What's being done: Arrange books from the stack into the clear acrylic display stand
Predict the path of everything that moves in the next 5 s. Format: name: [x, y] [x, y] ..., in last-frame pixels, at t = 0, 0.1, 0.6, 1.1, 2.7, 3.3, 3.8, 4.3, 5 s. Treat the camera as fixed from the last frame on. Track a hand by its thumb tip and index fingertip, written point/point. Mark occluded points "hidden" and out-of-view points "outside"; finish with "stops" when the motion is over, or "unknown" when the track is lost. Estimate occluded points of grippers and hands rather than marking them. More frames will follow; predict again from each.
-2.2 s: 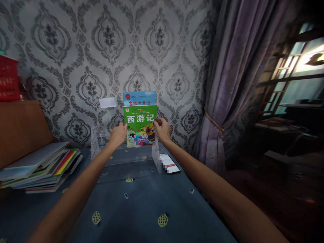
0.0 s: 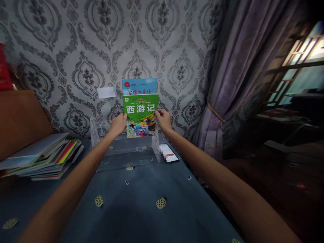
gray-blue notebook: [38, 146] [38, 146] [38, 146] [38, 146] [38, 146] [33, 148] [55, 182] [99, 195] [116, 201]
left hand: [125, 115]/[126, 119] [126, 115]/[126, 119] [125, 114]/[125, 118] [125, 116]/[125, 119] [45, 152]/[43, 157] [41, 161]/[46, 165] [67, 200]/[80, 192] [126, 200]/[124, 202] [111, 179]/[112, 180]
right hand: [155, 111]/[153, 111] [155, 111]/[153, 111] [155, 111]/[154, 111] [155, 112]/[156, 111] [135, 182]/[134, 185] [135, 182]/[134, 185] [135, 182]/[135, 186] [134, 182]/[132, 184] [130, 200]/[129, 195]

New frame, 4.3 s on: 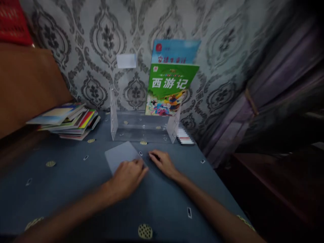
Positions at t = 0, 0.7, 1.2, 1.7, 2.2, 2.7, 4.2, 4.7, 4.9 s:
gray-blue notebook: [123, 159] [136, 166] [140, 175] [141, 176] [141, 175] [142, 176] [140, 178] [140, 172] [143, 173]
left hand: [143, 167]/[140, 169] [127, 150]/[128, 150] [129, 157]/[129, 159] [130, 158]/[130, 160] [130, 158]/[130, 161] [129, 158]/[130, 162] [132, 162]/[134, 162] [146, 181]/[148, 174] [145, 201]/[152, 176]
right hand: [149, 155]/[146, 156] [144, 169]/[143, 164] [139, 176]/[135, 169] [141, 173]/[137, 162] [141, 173]/[137, 162] [142, 174]/[135, 168] [152, 203]/[147, 184] [155, 201]/[147, 183] [158, 186]/[151, 172]

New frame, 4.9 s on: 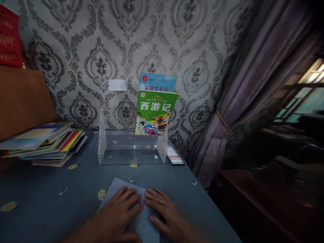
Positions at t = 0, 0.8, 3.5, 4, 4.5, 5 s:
gray-blue notebook: [133, 206] [131, 207] [118, 190] [129, 206] [127, 207] [127, 202]
left hand: outside/[144, 206] outside/[149, 224] [113, 164]/[115, 167] [122, 176]/[125, 175] [120, 174]/[121, 166] [120, 174]/[119, 168]
right hand: [151, 220]/[143, 202] [152, 210]/[144, 197] [132, 182]/[129, 180] [144, 167]/[142, 161] [142, 169]/[140, 164] [135, 179]/[135, 168]

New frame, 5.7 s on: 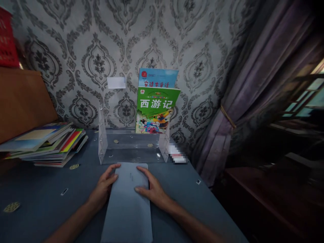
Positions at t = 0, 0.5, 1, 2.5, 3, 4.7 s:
gray-blue notebook: [129, 200] [127, 202] [126, 200] [124, 201] [124, 201] [132, 226]
left hand: [121, 173]/[119, 166] [120, 172]/[119, 167] [121, 174]/[118, 168] [26, 151]/[30, 139] [32, 146]/[34, 138] outside
right hand: [135, 189]/[136, 168] [139, 178]/[140, 166] [142, 179]/[141, 169] [129, 221]/[122, 199] [126, 223]/[121, 199] outside

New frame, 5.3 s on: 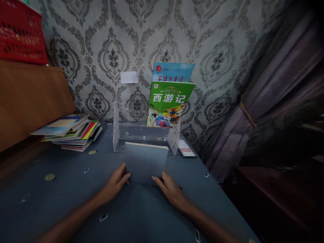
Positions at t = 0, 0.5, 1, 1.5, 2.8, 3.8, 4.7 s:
gray-blue notebook: [145, 163] [143, 148] [153, 127] [146, 112] [129, 124] [129, 126] [131, 123]
blue picture book with cream panel: [59, 125] [59, 125] [59, 125] [59, 125] [59, 125] [61, 124] [73, 184]
left hand: [132, 173]/[131, 172] [133, 157]/[132, 155] [138, 136]/[139, 134] [134, 122]/[137, 117] [117, 127]/[115, 119] [60, 133]/[65, 128] [75, 205]/[90, 192]
right hand: [152, 174]/[149, 175] [150, 161]/[149, 161] [157, 140]/[158, 137] [154, 125]/[154, 123] [143, 130]/[140, 122] [145, 127]/[142, 125] [86, 159]/[90, 159]

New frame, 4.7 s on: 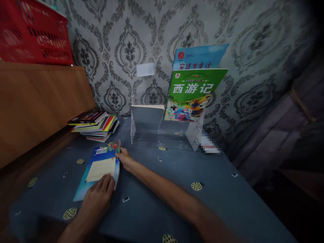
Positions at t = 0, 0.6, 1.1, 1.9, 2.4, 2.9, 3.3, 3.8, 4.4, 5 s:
blue picture book with cream panel: [100, 169] [124, 179] [136, 171] [151, 170] [157, 169] [157, 169] [159, 169] [158, 169] [159, 169] [161, 169]
left hand: [102, 187]/[113, 179] [97, 208]/[120, 199] [109, 193]/[124, 181] [161, 187]/[161, 169] [161, 184]/[159, 169] [160, 183]/[159, 169] [161, 190]/[161, 170] [159, 185]/[160, 170] [160, 185]/[161, 170] [158, 184]/[163, 169]
right hand: [108, 149]/[112, 150] [148, 169]/[149, 160] [160, 177]/[155, 172] [170, 169]/[164, 165] [171, 170]/[165, 165] [173, 170]/[167, 166] [170, 173]/[163, 168] [170, 168]/[166, 165] [171, 169]/[166, 166] [170, 174]/[164, 173]

